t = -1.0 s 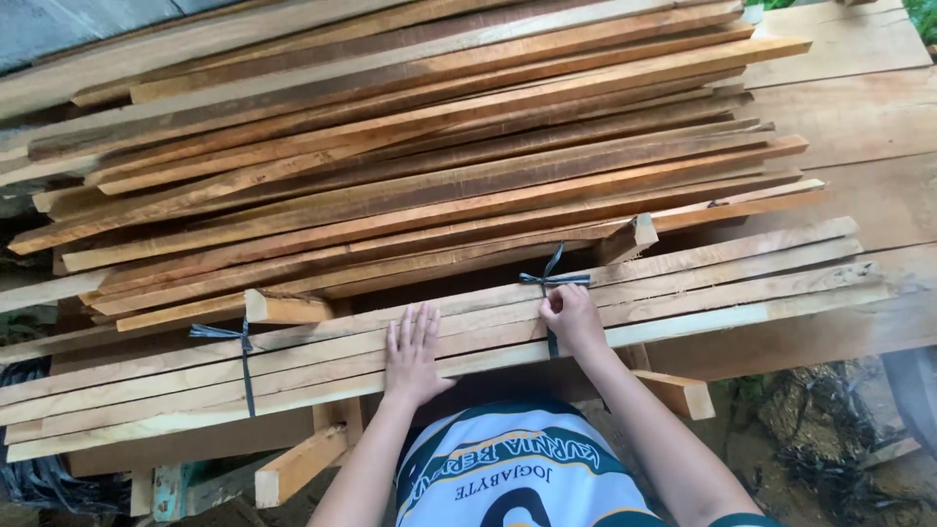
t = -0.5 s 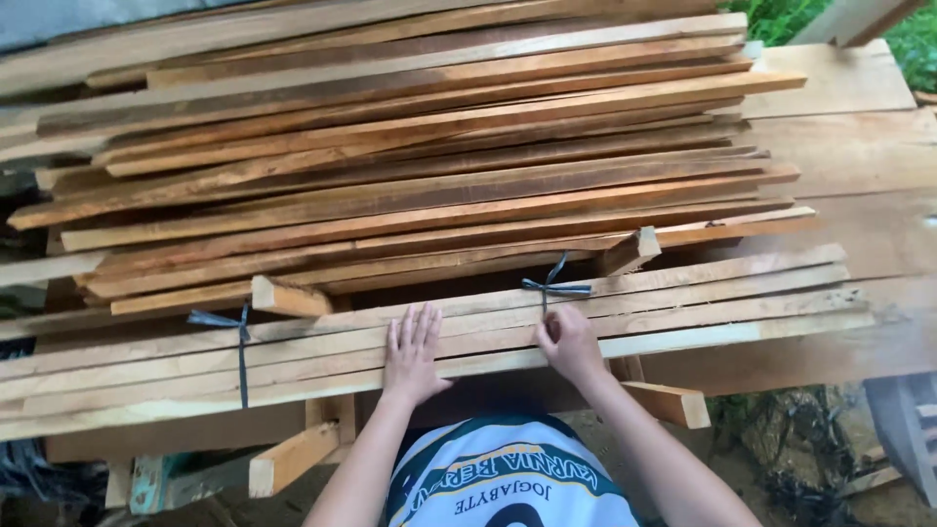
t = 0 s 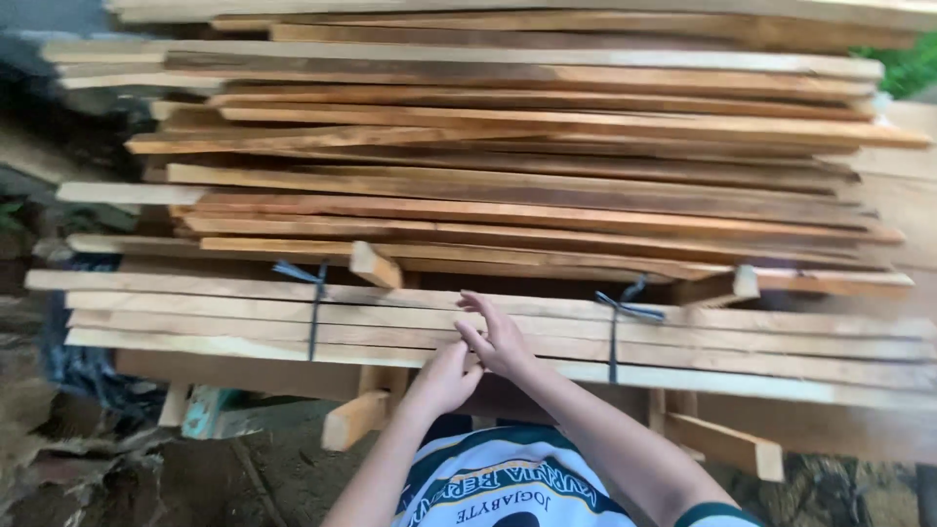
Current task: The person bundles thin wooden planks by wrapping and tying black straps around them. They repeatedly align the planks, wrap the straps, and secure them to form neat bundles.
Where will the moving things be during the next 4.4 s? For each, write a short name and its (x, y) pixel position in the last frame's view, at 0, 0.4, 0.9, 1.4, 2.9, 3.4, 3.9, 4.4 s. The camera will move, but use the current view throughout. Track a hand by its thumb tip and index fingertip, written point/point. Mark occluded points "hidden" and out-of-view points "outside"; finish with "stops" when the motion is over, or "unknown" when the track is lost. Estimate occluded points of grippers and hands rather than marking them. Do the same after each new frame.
bundle of pale wooden planks tied with black straps: (495, 332) (495, 332) (491, 341) (499, 349) (463, 341) (477, 338) (478, 347) (471, 342)
left hand: (474, 374)/(476, 352) (246, 358)/(217, 342) (262, 326)/(287, 349) (289, 336)/(303, 357) (406, 321)/(425, 353) (413, 320)/(430, 336) (413, 354)/(429, 359) (407, 379)/(425, 354)
right hand: (461, 324)/(462, 293) (305, 323)/(307, 280) (292, 300)/(334, 302) (278, 300)/(318, 289) (574, 308)/(579, 306) (575, 295)/(581, 301) (584, 304)/(597, 313) (601, 314)/(615, 292)

